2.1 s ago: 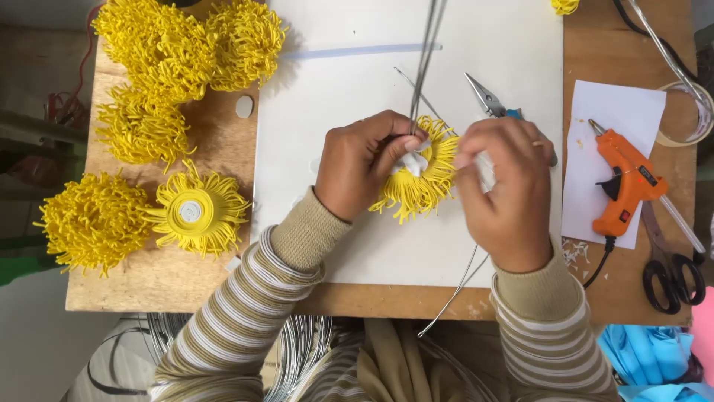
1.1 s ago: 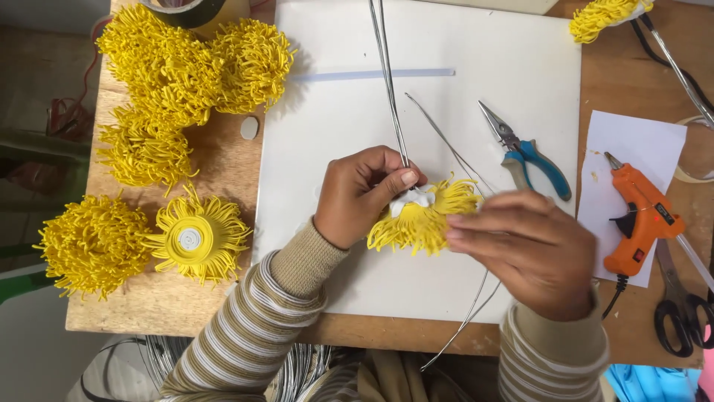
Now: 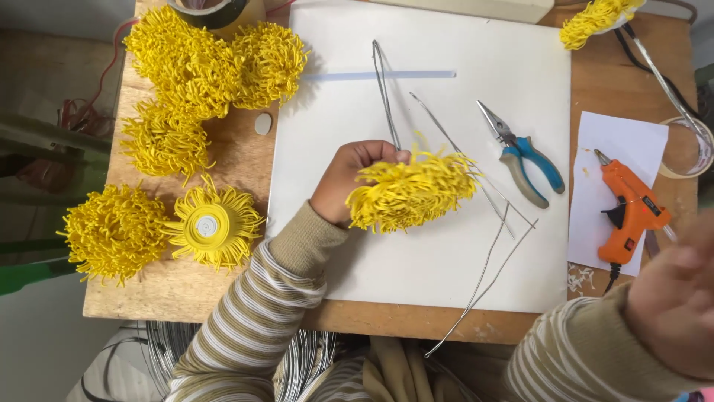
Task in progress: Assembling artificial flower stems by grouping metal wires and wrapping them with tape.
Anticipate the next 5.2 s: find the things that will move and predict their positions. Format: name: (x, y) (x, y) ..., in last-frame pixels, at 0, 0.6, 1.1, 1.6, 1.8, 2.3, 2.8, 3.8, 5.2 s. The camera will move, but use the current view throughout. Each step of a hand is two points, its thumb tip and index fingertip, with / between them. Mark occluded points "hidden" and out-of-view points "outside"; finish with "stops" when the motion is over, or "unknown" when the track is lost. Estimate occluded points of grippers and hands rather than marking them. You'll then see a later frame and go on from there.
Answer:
yellow flower with wire stem: (411, 190) (393, 183) (400, 190) (403, 187) (392, 178) (418, 199) (410, 165) (410, 174) (399, 179)
left hand: (405, 172)/(399, 168) (388, 164)/(390, 158) (403, 172)/(404, 167) (402, 169)/(405, 165) (390, 164)/(390, 162) (413, 171)/(411, 175) (407, 156)/(399, 156) (410, 160)/(404, 159) (360, 126)/(357, 151)
right hand: (703, 270)/outside (430, 240)/(428, 233) (431, 189)/(448, 166) outside/(708, 231) (655, 151)/(662, 163) (537, 190)/(537, 188) (507, 190)/(537, 202) (583, 186)/(584, 179) (417, 151)/(404, 146)

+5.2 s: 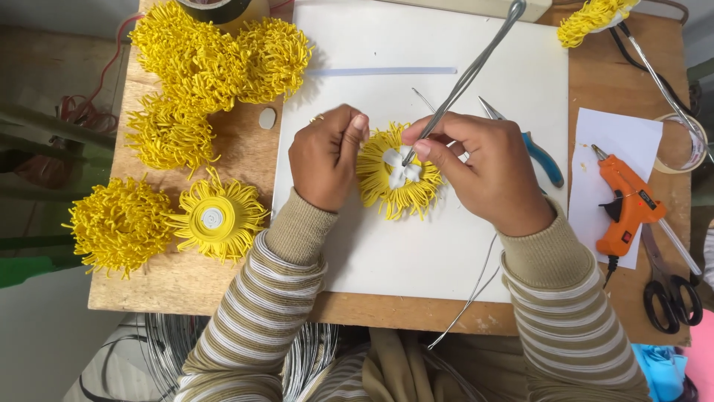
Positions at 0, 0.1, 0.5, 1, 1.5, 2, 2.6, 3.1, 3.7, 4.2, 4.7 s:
yellow flower with wire stem: (400, 170) (401, 169) (412, 169) (408, 168) (405, 167) (405, 166) outside outside (674, 8) (680, 23) (680, 23)
left hand: (362, 119)/(359, 143) (380, 134)/(357, 154) (417, 175)/(405, 147) (404, 195)/(406, 149) (396, 195)/(410, 138) (394, 193)/(401, 134) (359, 123)/(334, 69) (363, 115)/(338, 73) (370, 116)/(352, 79) (376, 127)/(385, 130) (466, 296)/(461, 295)
right hand: (418, 142)/(405, 137) (420, 142)/(408, 136) (421, 142)/(408, 138) (433, 180)/(432, 170) (426, 184)/(434, 167) (424, 116)/(429, 98) outside (701, 104)/(705, 95) (659, 104)/(677, 81) outside (490, 306)/(497, 306)

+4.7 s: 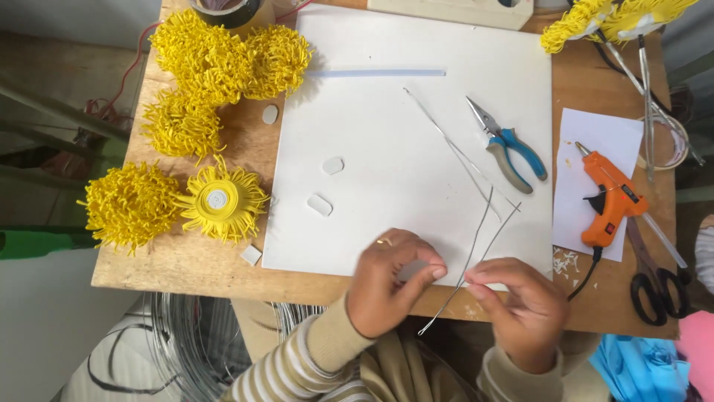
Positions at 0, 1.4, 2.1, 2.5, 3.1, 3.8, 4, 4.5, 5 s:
yellow flower head with white center: (221, 199) (221, 199) (221, 199) (221, 199) (222, 199) (258, 201) (373, 211) (298, 189) (284, 201)
folded metal wire: (454, 147) (454, 147) (454, 147) (454, 147) (454, 147) (454, 147) (454, 147) (454, 147) (451, 188)
left hand: (446, 267)/(442, 267) (461, 295)/(436, 282) (467, 307)/(454, 275) (474, 346)/(484, 281) (256, 194)/(199, 170) (290, 204)/(244, 171) (387, 225)/(372, 178) (317, 206)/(301, 165) (438, 239)/(446, 194)
right hand: (471, 281)/(477, 280) (462, 297)/(455, 288) (480, 304)/(471, 312) (504, 305)/(497, 313) (539, 270)/(553, 257) (533, 277)/(545, 264) (513, 270)/(514, 259) (479, 199)/(495, 180) (511, 211)/(506, 206)

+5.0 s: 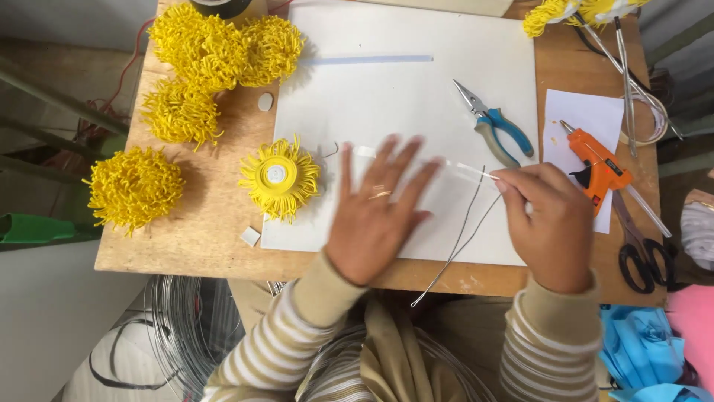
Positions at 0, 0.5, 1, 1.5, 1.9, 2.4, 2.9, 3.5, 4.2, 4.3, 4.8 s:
folded metal wire: (441, 163) (401, 198) (398, 218) (434, 215) (416, 154) (415, 136) (406, 144) (405, 135) (395, 160) (389, 157) (383, 159)
folded metal wire: (460, 241) (460, 241) (459, 263) (439, 221) (421, 155) (420, 137) (410, 144) (410, 137) (399, 162) (393, 158) (386, 160)
left hand: (429, 209)/(434, 164) (408, 188)/(432, 186) (404, 200)/(423, 203) (435, 206)/(456, 196) (416, 144)/(439, 136) (415, 119)/(446, 110) (405, 120)/(427, 131) (398, 108)/(426, 131) (367, 106)/(408, 126) (375, 111)/(408, 112) (379, 114)/(404, 128)
right hand: (499, 183)/(493, 178) (479, 240)/(455, 226) (453, 273)/(445, 267) (436, 261)/(427, 261) (426, 248)/(404, 232) (414, 247)/(396, 234) (412, 235)/(395, 235) (414, 216)/(394, 217) (415, 234)/(394, 242) (414, 233)/(392, 241) (403, 231)/(381, 234)

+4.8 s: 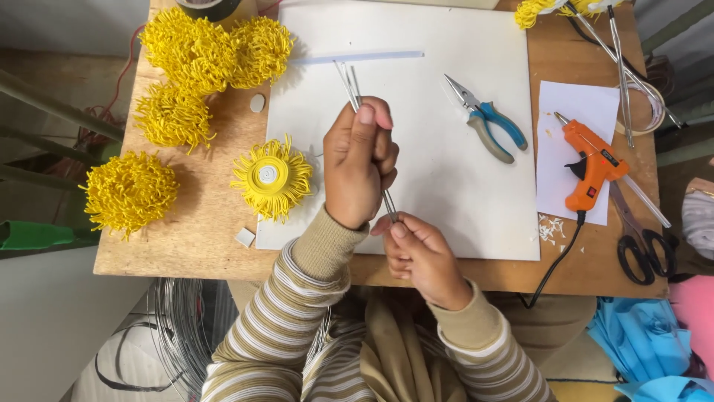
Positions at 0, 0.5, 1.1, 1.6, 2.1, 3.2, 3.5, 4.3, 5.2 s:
folded metal wire: (374, 151) (392, 126) (392, 126) (399, 134) (403, 138) (388, 114) (402, 148) (428, 199) (393, 202)
folded metal wire: (375, 151) (394, 126) (394, 126) (401, 134) (405, 138) (390, 114) (403, 148) (429, 201) (394, 203)
left hand: (366, 104)/(392, 119) (397, 61)/(417, 81) (404, 62)/(430, 68) (404, 84)/(433, 74) (399, 87)/(444, 92) (379, 71)/(410, 95) (398, 114)/(425, 131) (418, 206)/(425, 233) (383, 207)/(388, 229)
right hand: (397, 223)/(375, 226) (401, 213)/(380, 210) (390, 218)/(374, 200) (397, 222)/(389, 214) (403, 217)/(389, 202) (396, 222)/(385, 229) (393, 242)/(380, 251) (450, 177)/(424, 181) (473, 133)/(505, 101)

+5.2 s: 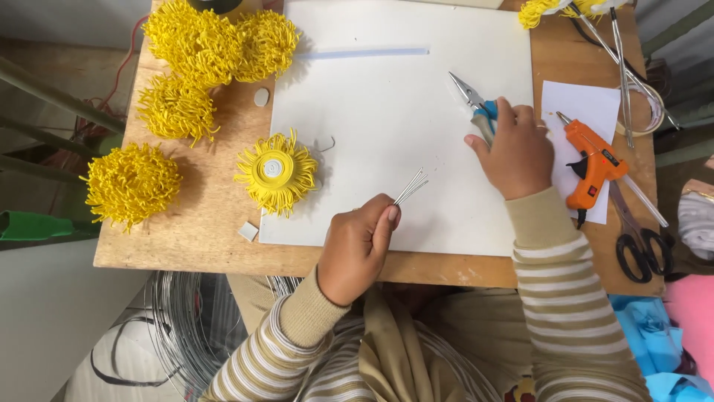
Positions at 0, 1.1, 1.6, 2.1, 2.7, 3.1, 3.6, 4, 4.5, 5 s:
folded metal wire: (398, 201) (414, 223) (417, 227) (424, 230) (426, 236) (429, 244) (422, 249) (426, 252) (428, 255) (432, 262)
folded metal wire: (399, 202) (415, 226) (418, 229) (425, 233) (427, 238) (430, 246) (423, 251) (427, 254) (429, 257) (433, 265)
blue-handled needle-nose pliers: (483, 111) (475, 221) (484, 219) (474, 222) (459, 228) (461, 236) (477, 240) (472, 242) (476, 243) (479, 246)
left hand: (389, 206)/(393, 228) (404, 228)/(392, 253) (407, 230)/(390, 257) (412, 234)/(397, 260) (418, 241)/(398, 265) (416, 247)/(398, 268) (412, 253)/(390, 277) (417, 256)/(396, 280) (416, 260)/(400, 283) (423, 267)/(405, 293)
right hand: (476, 134)/(508, 103) (483, 249)/(459, 224) (489, 238)/(466, 218) (486, 252)/(468, 237) (474, 263)/(454, 243) (480, 294)/(458, 270) (492, 281)/(468, 242) (492, 278)/(469, 229) stops

